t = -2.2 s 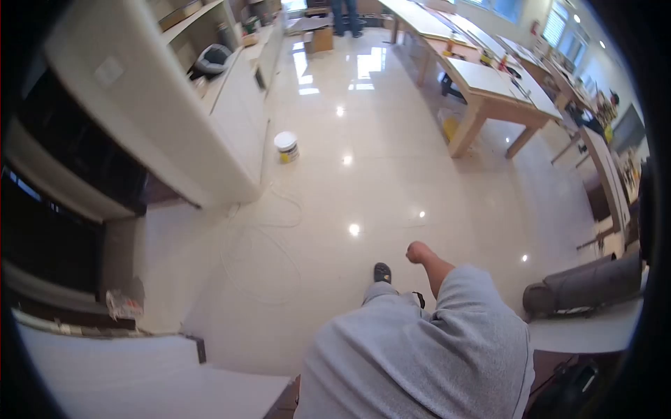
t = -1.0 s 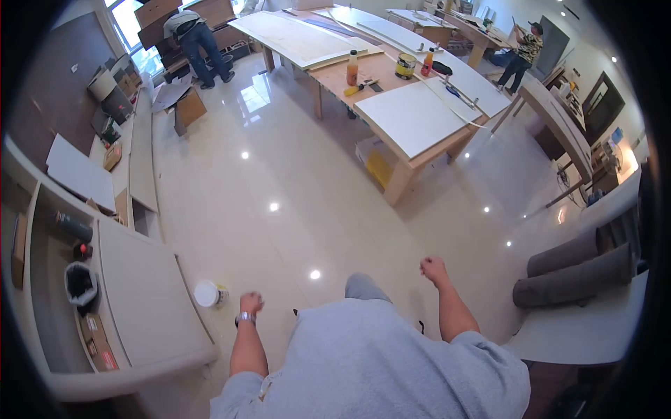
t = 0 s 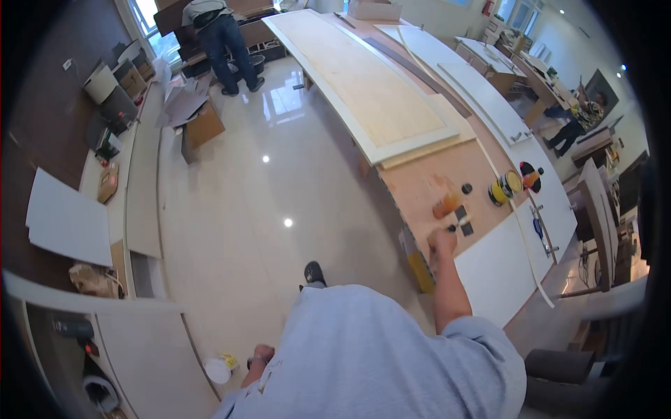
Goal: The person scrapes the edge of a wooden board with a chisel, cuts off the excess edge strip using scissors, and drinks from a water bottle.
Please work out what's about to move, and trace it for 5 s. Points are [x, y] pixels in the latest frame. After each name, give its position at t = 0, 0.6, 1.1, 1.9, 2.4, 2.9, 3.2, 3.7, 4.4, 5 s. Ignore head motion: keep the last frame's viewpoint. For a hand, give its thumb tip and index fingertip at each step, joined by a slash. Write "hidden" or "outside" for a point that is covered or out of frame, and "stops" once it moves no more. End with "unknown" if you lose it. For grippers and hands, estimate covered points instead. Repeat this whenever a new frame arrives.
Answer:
yellow-handled chisel: [452, 227] [346, 146] [306, 114] [312, 86] [295, 64] [292, 56] [294, 59] [292, 60] [298, 65] [287, 54]
left hand: [271, 355]/[267, 355] [341, 155]/[346, 162] [316, 117]/[316, 109] [312, 85]/[310, 83] [294, 62]/[293, 62] [291, 53]/[290, 54] [291, 55]/[290, 56] [291, 57]/[290, 57] [296, 65]/[297, 66] [287, 53]/[287, 53]
right hand: [437, 226]/[444, 226] [345, 169]/[354, 158] [315, 110]/[317, 113] [320, 56]/[328, 55] [316, 57]/[327, 54] [315, 56]/[327, 54] [315, 57]/[327, 54] [315, 57]/[326, 54] [314, 56]/[325, 53] [308, 50]/[319, 47]

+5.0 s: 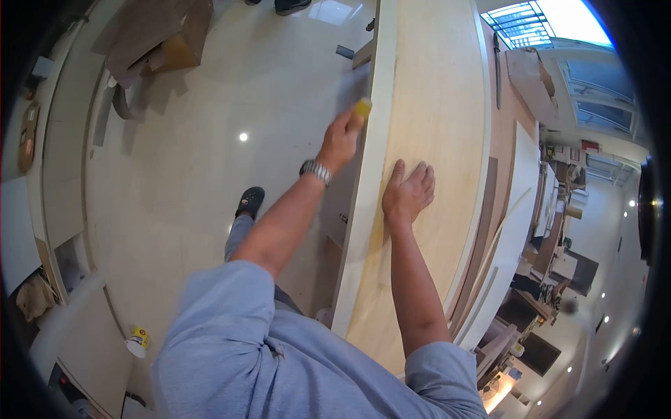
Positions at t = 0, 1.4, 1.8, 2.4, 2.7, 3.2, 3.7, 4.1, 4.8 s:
yellow-handled chisel: [359, 117] [311, 193] [326, 224] [345, 217] [343, 198] [358, 133] [364, 62] [374, 49] [357, 205]
left hand: [358, 117]/[360, 106] [322, 161]/[325, 144] [327, 208]/[333, 191] [342, 233]/[344, 220] [348, 216]/[348, 200] [357, 152]/[356, 140] [365, 78]/[366, 73] [372, 61]/[369, 55] [352, 220]/[354, 202]

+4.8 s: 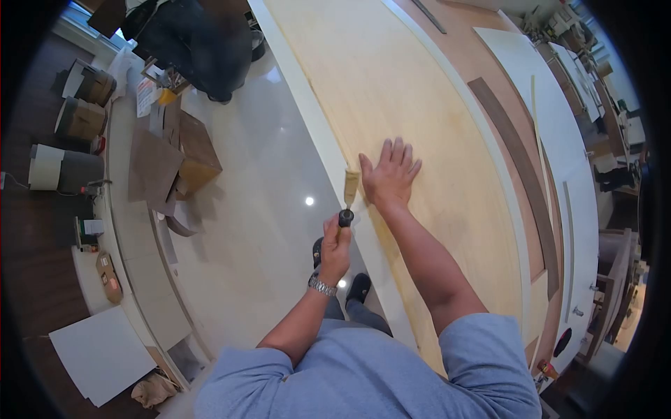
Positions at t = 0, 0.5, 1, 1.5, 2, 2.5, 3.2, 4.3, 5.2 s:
yellow-handled chisel: [346, 214] [294, 96] [300, 109] [268, 39] [264, 33] [316, 150] [306, 124] [271, 54] [265, 34]
left hand: [347, 228]/[344, 212] [295, 111]/[295, 105] [298, 120]/[300, 113] [272, 47]/[274, 46] [268, 41]/[269, 40] [316, 162]/[321, 157] [306, 134]/[309, 130] [270, 62]/[275, 61] [263, 41]/[264, 42]
right hand: [365, 157]/[392, 140] [364, 160]/[392, 143] [361, 143]/[383, 125] [338, 81]/[362, 67] [338, 81]/[362, 68] unknown

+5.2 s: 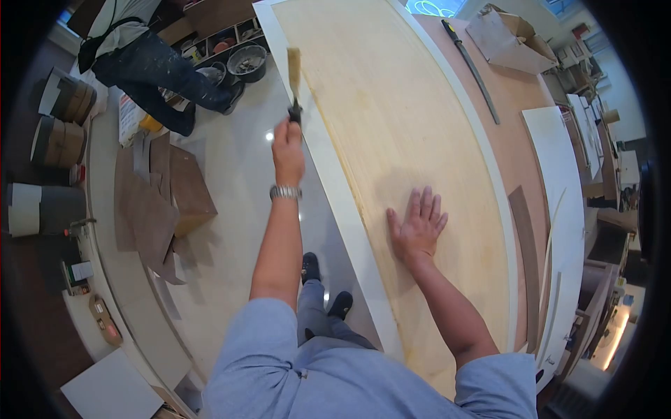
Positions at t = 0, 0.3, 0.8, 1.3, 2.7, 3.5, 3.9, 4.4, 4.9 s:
yellow-handled chisel: [295, 108] [296, 128] [309, 160] [296, 131] [261, 30] [298, 130] [282, 83] [258, 22] outside
left hand: [293, 124]/[292, 119] [296, 140]/[298, 135] [310, 174]/[313, 167] [295, 144]/[298, 137] [263, 41]/[264, 42] [297, 141]/[301, 140] [280, 89]/[285, 91] [256, 26]/[258, 27] [247, 3]/[247, 6]
right hand: [391, 213]/[419, 191] [391, 215]/[419, 193] [392, 213]/[419, 189] [350, 83]/[374, 69] unknown

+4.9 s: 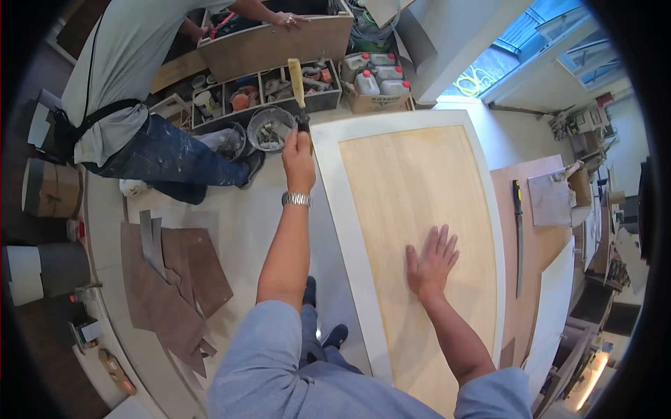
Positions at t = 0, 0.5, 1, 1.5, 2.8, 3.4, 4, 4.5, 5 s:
yellow-handled chisel: [302, 117] [282, 108] [323, 173] [356, 319] [277, 107] [295, 114] [261, 144] [259, 140] [265, 143]
left hand: [302, 131]/[298, 125] [287, 121]/[290, 117] [323, 191]/[319, 180] [354, 333]/[355, 322] [284, 119]/[288, 113] [293, 127]/[294, 121] [272, 134]/[276, 135] [278, 132]/[275, 132] [279, 133]/[280, 135]

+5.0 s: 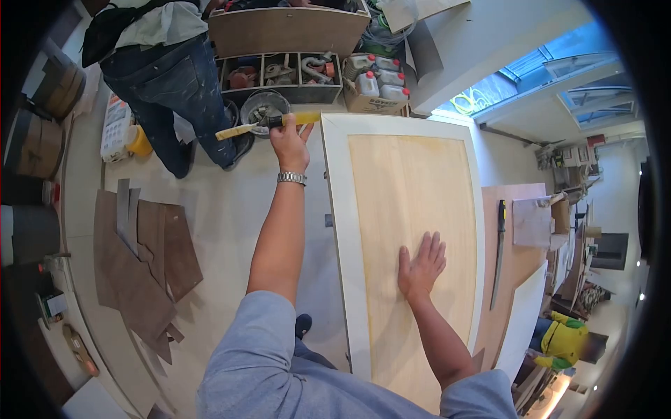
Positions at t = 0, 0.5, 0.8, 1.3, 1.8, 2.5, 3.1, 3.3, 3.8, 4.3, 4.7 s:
yellow-handled chisel: [272, 123] [280, 109] [312, 137] [311, 113] [323, 179] [328, 363] [366, 393] [389, 408] outside outside outside
left hand: [289, 115]/[289, 117] [296, 118]/[292, 109] [315, 152]/[313, 150] [317, 125]/[314, 118] [325, 201]/[324, 195] [326, 372]/[327, 365] [362, 398]/[363, 391] [382, 412]/[379, 408] outside outside outside

